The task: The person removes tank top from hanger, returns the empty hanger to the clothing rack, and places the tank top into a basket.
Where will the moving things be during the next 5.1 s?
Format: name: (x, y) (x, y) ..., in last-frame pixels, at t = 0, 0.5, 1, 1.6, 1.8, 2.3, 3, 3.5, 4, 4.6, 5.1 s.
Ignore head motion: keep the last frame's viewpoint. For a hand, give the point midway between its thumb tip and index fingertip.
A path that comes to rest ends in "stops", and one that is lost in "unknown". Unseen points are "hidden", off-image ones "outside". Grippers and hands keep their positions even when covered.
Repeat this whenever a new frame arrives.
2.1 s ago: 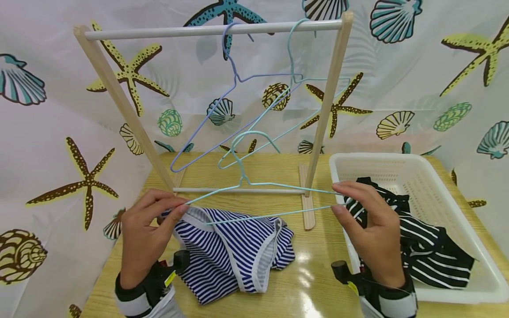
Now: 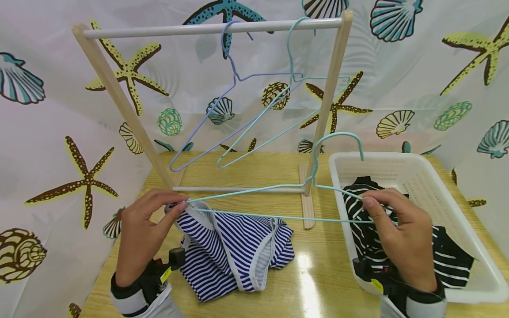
light teal wire hanger: (306, 199) (317, 196) (314, 196) (314, 195) (312, 196) (313, 196) (289, 200) (265, 199) (237, 178) (167, 143) (96, 111)
left hand: (190, 200) (190, 198) (209, 202) (213, 205) (213, 209) (206, 205) (197, 206) (179, 202) (141, 191) (51, 174) outside
right hand: (359, 197) (368, 195) (366, 195) (366, 194) (365, 194) (364, 195) (342, 196) (330, 197) (333, 179) (324, 124) (316, 121)

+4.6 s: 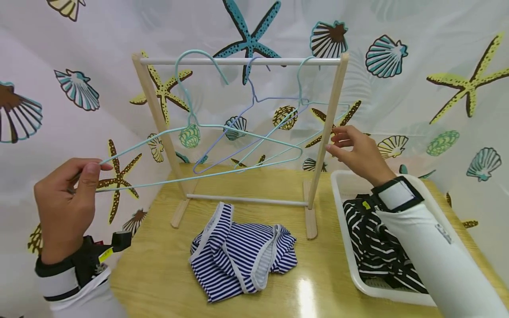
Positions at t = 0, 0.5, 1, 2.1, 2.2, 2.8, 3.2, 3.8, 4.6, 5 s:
light teal wire hanger: (197, 146) (146, 118) (127, 108) (176, 106) (179, 104) (193, 100) (195, 102) (205, 113) stops
left hand: (111, 162) (58, 151) (52, 146) (117, 131) (121, 128) (140, 121) (145, 124) (157, 132) (162, 136) (164, 136)
right hand: (326, 140) (319, 138) (319, 140) (320, 137) (320, 136) (317, 133) (314, 131) stops

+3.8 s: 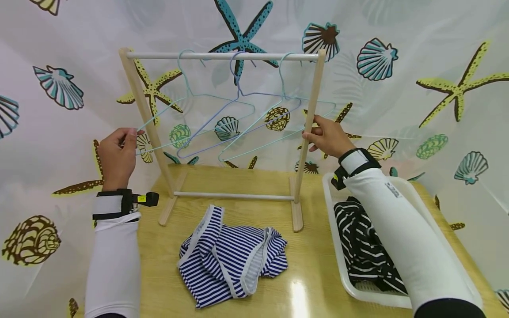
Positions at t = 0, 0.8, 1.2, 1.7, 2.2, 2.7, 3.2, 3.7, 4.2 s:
left hand: (145, 132) (150, 136) (152, 136) (155, 126) (187, 138) (229, 170) (245, 185) (247, 203) (247, 231)
right hand: (303, 131) (303, 133) (302, 134) (303, 134) (307, 137) (337, 155) (360, 170) (380, 184) (393, 193)

